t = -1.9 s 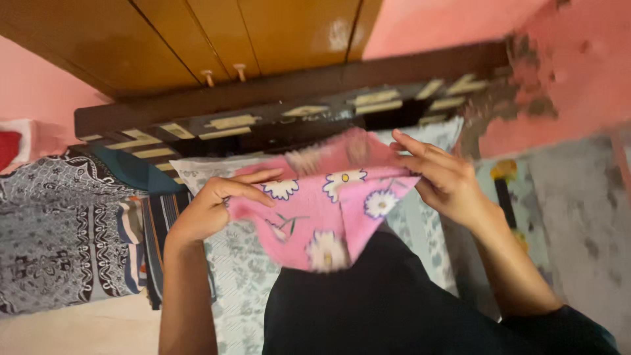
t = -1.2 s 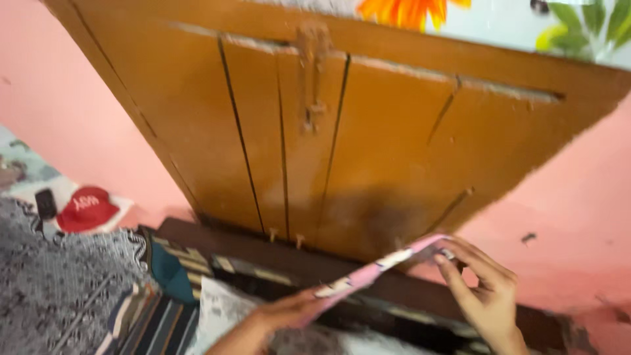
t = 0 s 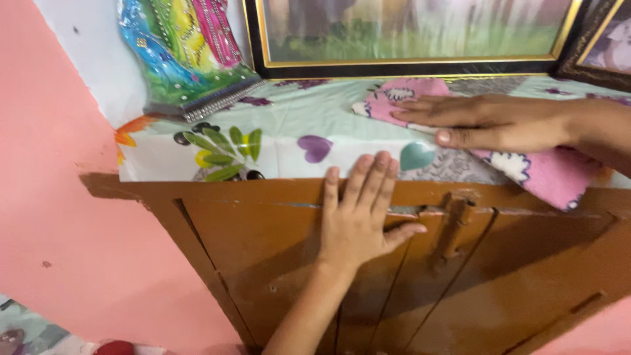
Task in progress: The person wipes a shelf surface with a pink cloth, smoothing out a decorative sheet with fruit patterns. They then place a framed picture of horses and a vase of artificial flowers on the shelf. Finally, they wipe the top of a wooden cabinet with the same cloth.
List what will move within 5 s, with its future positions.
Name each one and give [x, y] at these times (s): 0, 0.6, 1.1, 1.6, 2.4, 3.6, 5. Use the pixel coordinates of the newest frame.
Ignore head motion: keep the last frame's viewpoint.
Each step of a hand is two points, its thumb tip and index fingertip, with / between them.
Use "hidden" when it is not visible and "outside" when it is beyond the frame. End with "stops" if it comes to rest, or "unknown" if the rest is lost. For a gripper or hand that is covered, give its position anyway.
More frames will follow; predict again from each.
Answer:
pink floral cloth: [473, 140] [310, 130] [293, 110] [368, 92] [510, 113] [366, 132] [523, 98]
left hand: [425, 228]/[391, 159] [428, 233]/[398, 172] [429, 228]/[402, 162] [425, 228]/[395, 164] [421, 225]/[390, 166] [423, 230]/[392, 172] [411, 219]/[383, 164]
right hand: [437, 140]/[405, 116] [286, 155]/[239, 133] [266, 129]/[230, 107] [329, 87]/[314, 80] [463, 111]/[427, 97] [351, 148]/[301, 134] [483, 82]/[457, 70]

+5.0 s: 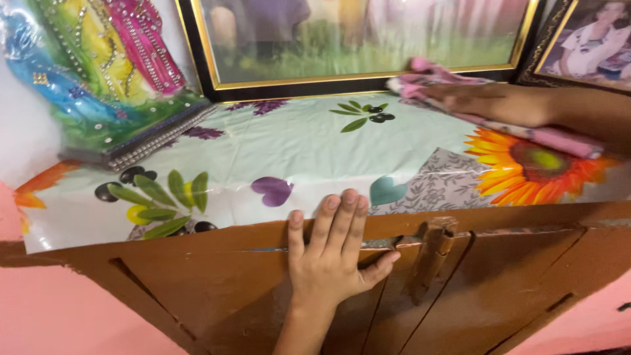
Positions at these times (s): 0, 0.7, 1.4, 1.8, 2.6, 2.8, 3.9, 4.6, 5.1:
pink floral cloth: [493, 112] [281, 119] [538, 108] [493, 118] [392, 134] [521, 134] [371, 171] [451, 170] [297, 176]
left hand: [394, 250]/[359, 196] [397, 251]/[362, 197] [392, 247]/[357, 195] [396, 246]/[361, 193] [395, 245]/[366, 191] [396, 246]/[364, 191] [396, 246]/[366, 196] [396, 243]/[368, 193] [390, 247]/[360, 212]
right hand: [452, 99]/[425, 85] [233, 129]/[219, 118] [479, 99]/[450, 82] [443, 116]/[413, 101] [345, 129]/[318, 114] [473, 118]/[452, 96] [348, 167]/[316, 141] [426, 157]/[390, 138] [239, 194]/[221, 156]

